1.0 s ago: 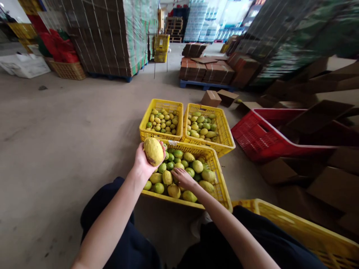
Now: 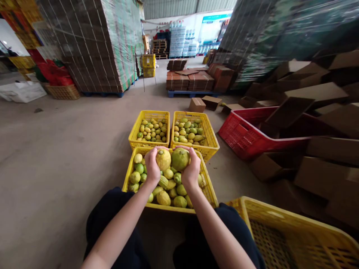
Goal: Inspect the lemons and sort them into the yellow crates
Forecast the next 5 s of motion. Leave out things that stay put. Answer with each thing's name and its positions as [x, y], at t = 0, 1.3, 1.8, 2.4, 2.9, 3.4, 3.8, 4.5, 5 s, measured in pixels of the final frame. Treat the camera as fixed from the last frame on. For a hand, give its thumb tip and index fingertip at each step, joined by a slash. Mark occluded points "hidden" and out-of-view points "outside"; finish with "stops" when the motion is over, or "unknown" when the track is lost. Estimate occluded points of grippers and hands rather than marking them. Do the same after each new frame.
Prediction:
yellow lemon with a brown blemish: [163, 159] [154, 155] [152, 154] [153, 155] stops
large green lemon: [180, 158] [170, 158] [174, 159] [177, 158] [179, 158] [180, 158] [178, 158] stops
left hand: [155, 148]/[166, 153] [148, 146]/[156, 145] [147, 143]/[158, 143] [149, 142]/[156, 141] [151, 141]/[157, 141] [151, 143]/[157, 142] [151, 147]/[158, 145] [148, 154]/[153, 150] [148, 148]/[156, 147]
right hand: [191, 147]/[178, 148] [171, 148]/[167, 150] [179, 145]/[174, 148] [179, 145]/[176, 147] [184, 147]/[174, 144] [184, 147]/[175, 144] [182, 149]/[174, 147] [180, 156]/[176, 153] [180, 152]/[176, 152]

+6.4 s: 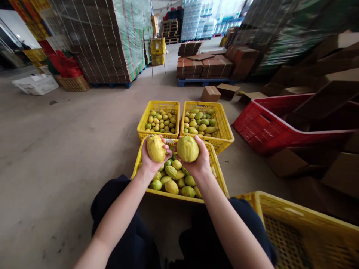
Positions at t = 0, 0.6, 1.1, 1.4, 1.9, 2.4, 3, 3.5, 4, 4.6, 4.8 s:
yellow lemon with a brown blemish: [156, 149] [165, 151] [164, 155] [166, 159] [167, 160] [167, 158] [166, 153] [163, 152] [165, 153] [157, 147] [157, 144]
large green lemon: [188, 149] [188, 150] [184, 155] [188, 159] [189, 160] [188, 158] [186, 155] [180, 154] [184, 155] [187, 150] [188, 150]
left hand: [149, 137]/[159, 137] [149, 132]/[169, 140] [156, 140]/[170, 146] [156, 147]/[174, 152] [157, 146]/[174, 153] [158, 143]/[175, 150] [159, 138]/[171, 144] [161, 135]/[166, 138] [162, 140]/[166, 142] [151, 134]/[156, 137] [150, 134]/[158, 134]
right hand: [193, 135]/[184, 137] [196, 135]/[182, 138] [190, 147]/[179, 141] [192, 152]/[180, 144] [195, 155]/[182, 149] [194, 154]/[181, 147] [192, 150]/[180, 144] [187, 145]/[180, 142] [191, 146]/[186, 147] [192, 140]/[185, 142] [192, 140]/[187, 141]

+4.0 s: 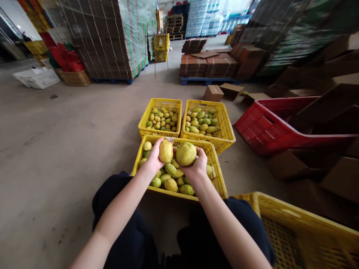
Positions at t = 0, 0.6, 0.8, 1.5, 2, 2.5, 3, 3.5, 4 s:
yellow lemon with a brown blemish: [166, 151] [159, 144] [158, 142] [160, 143] [166, 145] [170, 142] [173, 144] [168, 141] [165, 141]
large green lemon: [186, 154] [189, 149] [189, 148] [189, 149] [189, 150] [189, 150] [191, 149] [190, 149] [188, 150]
left hand: [164, 138]/[168, 140] [153, 132]/[158, 134] [152, 131]/[160, 132] [156, 129]/[164, 132] [161, 130]/[167, 133] [176, 141]/[169, 134] [173, 135]/[173, 127] [168, 133]/[165, 132] [159, 132]/[169, 128]
right hand: [193, 145]/[188, 145] [194, 139]/[187, 140] [194, 138]/[189, 140] [194, 139]/[191, 140] [193, 143]/[190, 142] [193, 142]/[189, 140] [195, 139]/[189, 138] [196, 136]/[192, 139] [193, 139]/[184, 139]

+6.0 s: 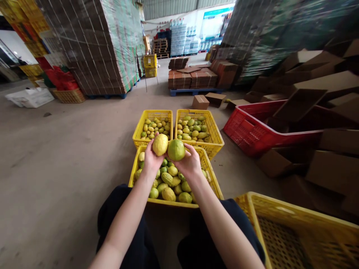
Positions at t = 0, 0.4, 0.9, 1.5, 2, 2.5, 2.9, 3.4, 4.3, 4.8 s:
yellow lemon with a brown blemish: [160, 145] [159, 148] [160, 150] [162, 158] [162, 207] hidden hidden hidden hidden hidden
large green lemon: [176, 150] [182, 151] [180, 151] [187, 151] [215, 152] [211, 155] [171, 197] [209, 133] hidden hidden
large bumpy yellow-green lemon: hidden [202, 176] [202, 176] [202, 176] [202, 176] [202, 176] [202, 176] [202, 176] [197, 170] [218, 152]
left hand: [154, 138]/[157, 133] [152, 140]/[156, 133] [152, 141]/[157, 137] [158, 150]/[163, 146] [166, 188]/[168, 188] [150, 163]/[155, 165] [149, 164]/[155, 167] [138, 160]/[143, 159] [141, 154]/[146, 156] [147, 158]/[148, 161]
right hand: [183, 142]/[177, 142] [190, 141]/[183, 138] [187, 141]/[182, 138] [194, 142]/[191, 139] [223, 144]/[219, 138] [215, 147]/[213, 141] [171, 185]/[168, 185] [208, 145]/[207, 147] [196, 169]/[199, 165] [234, 148]/[214, 142]

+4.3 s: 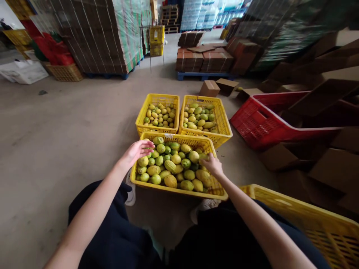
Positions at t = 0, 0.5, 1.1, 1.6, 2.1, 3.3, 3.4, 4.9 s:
large bumpy yellow-green lemon: [204, 160] [249, 145] [233, 155] [245, 156] [235, 156] [222, 146] [219, 148] [199, 150]
small green lemon: hidden hidden hidden hidden hidden [169, 138] [168, 139] [171, 146]
left hand: [147, 141]/[152, 143] [152, 145]/[153, 148] [166, 172]/[162, 171] [156, 166]/[156, 166] [159, 164]/[160, 160] [164, 136]/[171, 136] [163, 135]/[172, 134] [164, 132]/[176, 140]
right hand: [201, 159]/[205, 154] [259, 141]/[236, 132] [226, 143]/[214, 140] [239, 144]/[224, 139] [233, 145]/[219, 141] [212, 131]/[206, 133] [206, 133]/[202, 134] [206, 139]/[194, 139]

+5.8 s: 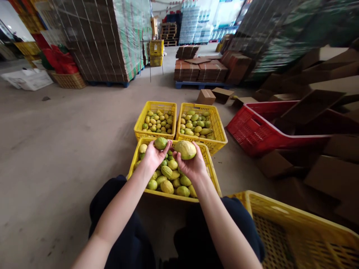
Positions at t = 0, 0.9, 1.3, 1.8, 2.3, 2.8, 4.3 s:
large bumpy yellow-green lemon: [185, 150] [186, 152] [188, 154] [186, 151] [186, 151] [189, 147] [193, 148]
small green lemon: [160, 143] [162, 144] [163, 142] [162, 148] [163, 145] [166, 140] [174, 144]
left hand: [158, 140]/[165, 135] [160, 134]/[164, 137] [159, 135]/[167, 134] [161, 139]/[165, 137] [159, 138]/[164, 137] [168, 133]/[166, 133] [181, 152]/[179, 134]
right hand: [191, 142]/[179, 142] [192, 139]/[186, 142] [192, 141]/[188, 143] [192, 141]/[186, 143] [193, 145]/[182, 144] [187, 144]/[190, 141] [183, 154]/[197, 139]

